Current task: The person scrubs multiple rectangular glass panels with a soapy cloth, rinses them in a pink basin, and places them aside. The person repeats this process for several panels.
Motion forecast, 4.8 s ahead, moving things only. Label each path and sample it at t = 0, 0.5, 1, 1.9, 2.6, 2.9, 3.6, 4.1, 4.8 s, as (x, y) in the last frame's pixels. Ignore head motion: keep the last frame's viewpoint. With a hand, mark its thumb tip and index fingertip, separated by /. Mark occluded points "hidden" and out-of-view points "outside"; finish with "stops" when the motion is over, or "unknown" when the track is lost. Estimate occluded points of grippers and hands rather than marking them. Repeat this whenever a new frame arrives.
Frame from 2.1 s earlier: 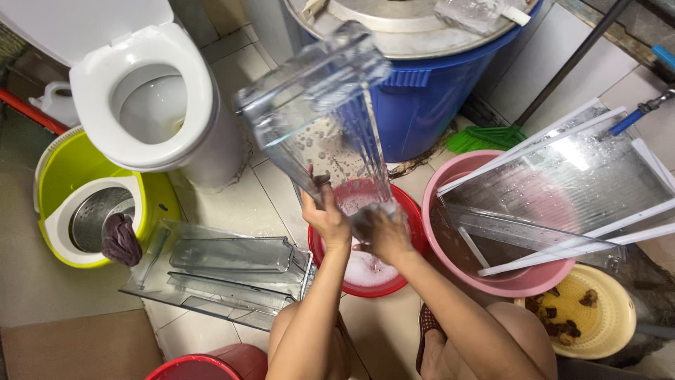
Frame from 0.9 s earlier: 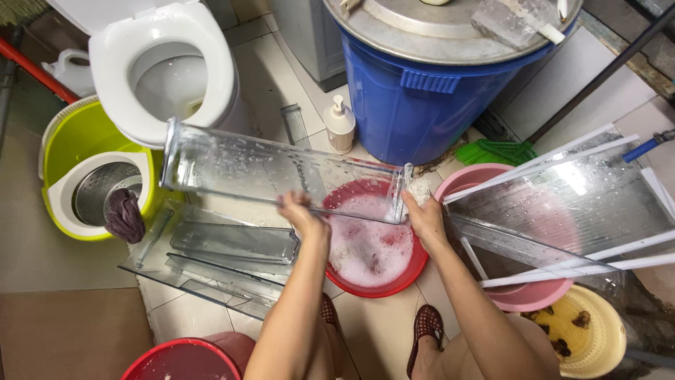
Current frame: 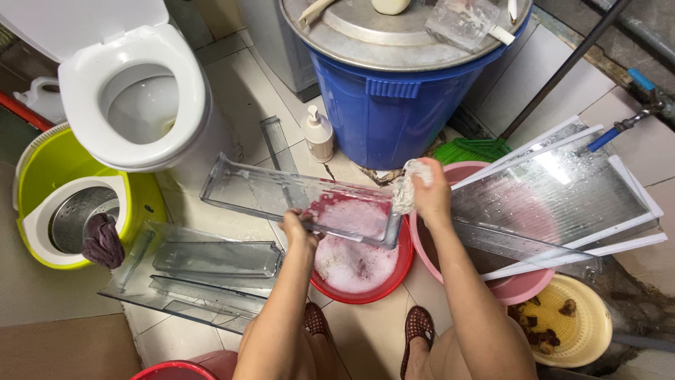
clear rectangular fridge door bin: (306, 201) (310, 205) (305, 202) (318, 197) (367, 215) (381, 211) (379, 222) (370, 215) (359, 210)
white soapy cloth: (409, 186) (429, 182) (393, 195) (408, 180) (419, 191) (438, 189) (446, 193) (436, 194) (422, 181)
left hand: (298, 207)/(298, 208) (297, 207)/(304, 210) (298, 206)/(305, 206) (315, 203)/(323, 203) (417, 167)/(415, 167) (396, 192)/(399, 191) (393, 292)/(400, 271) (427, 241)/(429, 224) (414, 227)/(417, 224)
right hand: (415, 175)/(421, 162) (454, 159)/(432, 155) (390, 203)/(388, 192) (396, 191)/(410, 159) (411, 208)/(426, 178) (429, 206)/(444, 174) (437, 208)/(453, 176) (424, 205)/(438, 178) (417, 170)/(424, 164)

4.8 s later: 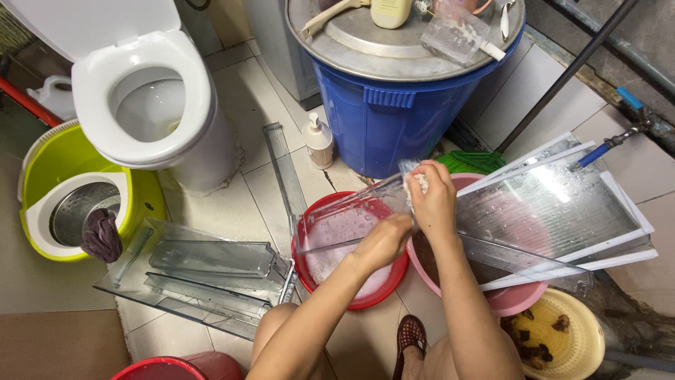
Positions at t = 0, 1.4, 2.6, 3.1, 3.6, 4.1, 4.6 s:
clear rectangular fridge door bin: (353, 214) (334, 200) (349, 208) (344, 199) (343, 190) (338, 183) (317, 191)
white soapy cloth: (416, 188) (387, 179) (397, 180) (387, 178) (387, 182) (368, 188) (367, 197)
left hand: (407, 233)/(410, 230) (384, 221)/(383, 221) (384, 233)/(397, 227) (380, 221)/(386, 213) (379, 208)/(382, 201) (340, 174)/(361, 167) (276, 185)/(302, 179)
right hand: (411, 177)/(418, 172) (394, 183)/(389, 172) (408, 172)/(406, 147) (389, 188)/(389, 163) (394, 198)/(391, 168) (365, 198)/(376, 171) (375, 204)/(377, 192)

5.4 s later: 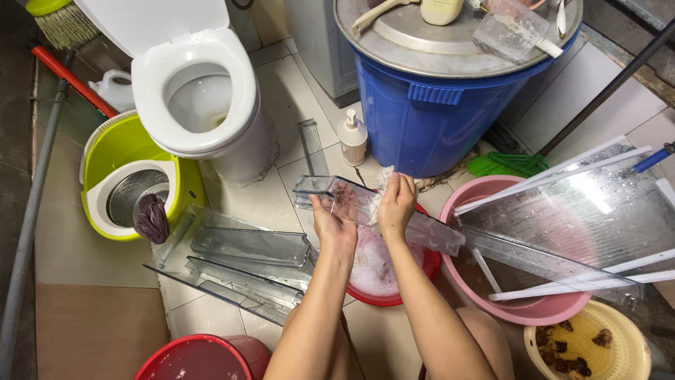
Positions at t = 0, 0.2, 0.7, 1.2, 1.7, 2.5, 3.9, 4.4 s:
clear rectangular fridge door bin: (374, 211) (376, 215) (349, 211) (370, 206) (359, 205) (364, 205) (367, 204) (369, 191)
white soapy cloth: (381, 193) (349, 175) (421, 220) (393, 200) (384, 206) (374, 199) hidden (401, 165)
left hand: (310, 194)/(333, 185) (315, 197)/(334, 187) (271, 197)/(287, 192) (285, 200)/(299, 189) (283, 196)/(297, 189) (337, 191)/(349, 205) (287, 183)/(321, 181) (351, 190)/(334, 182)
right hand: (395, 171)/(389, 175) (359, 178)/(357, 172) (435, 189)/(430, 199) (413, 180)/(411, 187) (392, 195)/(388, 187) (376, 177)/(376, 151) (397, 164)/(394, 186) (393, 160)/(389, 150)

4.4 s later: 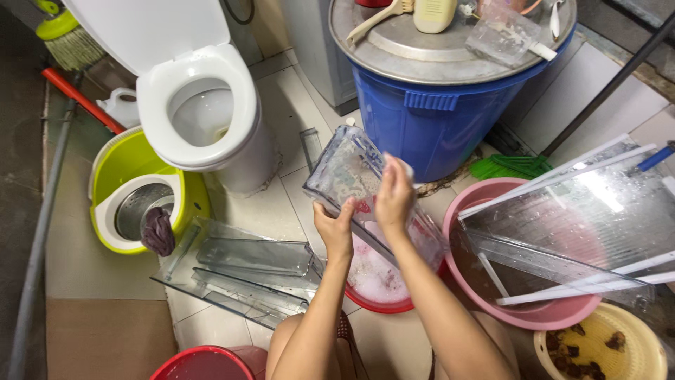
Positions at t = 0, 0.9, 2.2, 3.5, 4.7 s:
clear rectangular fridge door bin: (369, 198) (371, 199) (351, 193) (398, 206) (373, 201)
white soapy cloth: (401, 172) (349, 208) (392, 201) (426, 164) (418, 210)
left hand: (352, 198)/(335, 191) (318, 196)/(330, 194) (275, 199)/(299, 180) (351, 203)/(368, 219) (299, 192)/(329, 194)
right hand: (393, 168)/(388, 157) (351, 212)/(355, 181) (409, 185)/(404, 176) (420, 169)/(406, 157) (426, 182)/(419, 206)

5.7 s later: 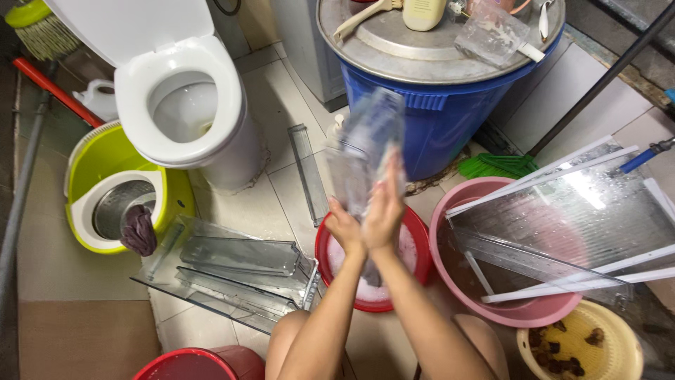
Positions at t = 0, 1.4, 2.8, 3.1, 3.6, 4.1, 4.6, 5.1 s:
clear rectangular fridge door bin: (366, 174) (349, 176) (341, 181) (309, 164) (335, 138) (277, 138) (274, 155) (307, 182)
white soapy cloth: (387, 169) (377, 171) (346, 195) (396, 205) (399, 221) (370, 226) (394, 216) (422, 194)
left hand: (329, 197)/(348, 216) (319, 202)/(329, 195) (314, 204)/(330, 204) (277, 193)/(303, 209) (330, 192)/(347, 204) (284, 190)/(311, 192) (272, 197)/(302, 185) (281, 208)/(313, 188)
right hand: (383, 187)/(389, 157) (361, 192)/(373, 161) (342, 218)/(348, 184) (399, 204)/(404, 184) (413, 191)/(401, 203) (360, 238)/(359, 214) (405, 201)/(413, 184) (439, 185)/(417, 182)

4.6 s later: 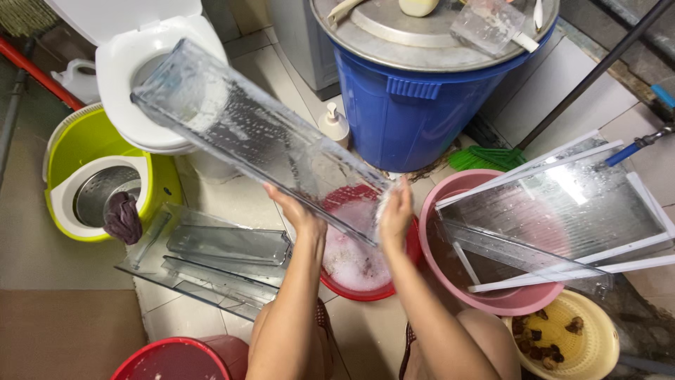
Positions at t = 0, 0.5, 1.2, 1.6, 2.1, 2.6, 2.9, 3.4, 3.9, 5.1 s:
clear rectangular fridge door bin: (264, 142) (297, 171) (315, 144) (405, 185) (361, 154) (298, 145) (343, 174) (369, 235) (359, 204) (346, 197)
white soapy cloth: (385, 206) (413, 185) (382, 205) (459, 160) (393, 199) (404, 212) (426, 202) (405, 211) (397, 196) (398, 210)
left hand: (262, 185)/(292, 174) (270, 197)/(304, 177) (295, 189)/(318, 197) (350, 217)/(350, 227) (326, 185)/(336, 206) (278, 178)/(305, 174) (310, 181)/(319, 182) (396, 195)/(393, 217) (344, 163)/(356, 188) (286, 167)/(306, 186)
right hand: (396, 192)/(404, 175) (430, 176)/(408, 173) (392, 180)/(384, 195) (503, 129)/(470, 154) (394, 177)/(390, 192) (389, 202)/(387, 206) (408, 195)/(416, 208) (397, 203)/(410, 213) (380, 212)/(387, 185) (387, 214)/(389, 207)

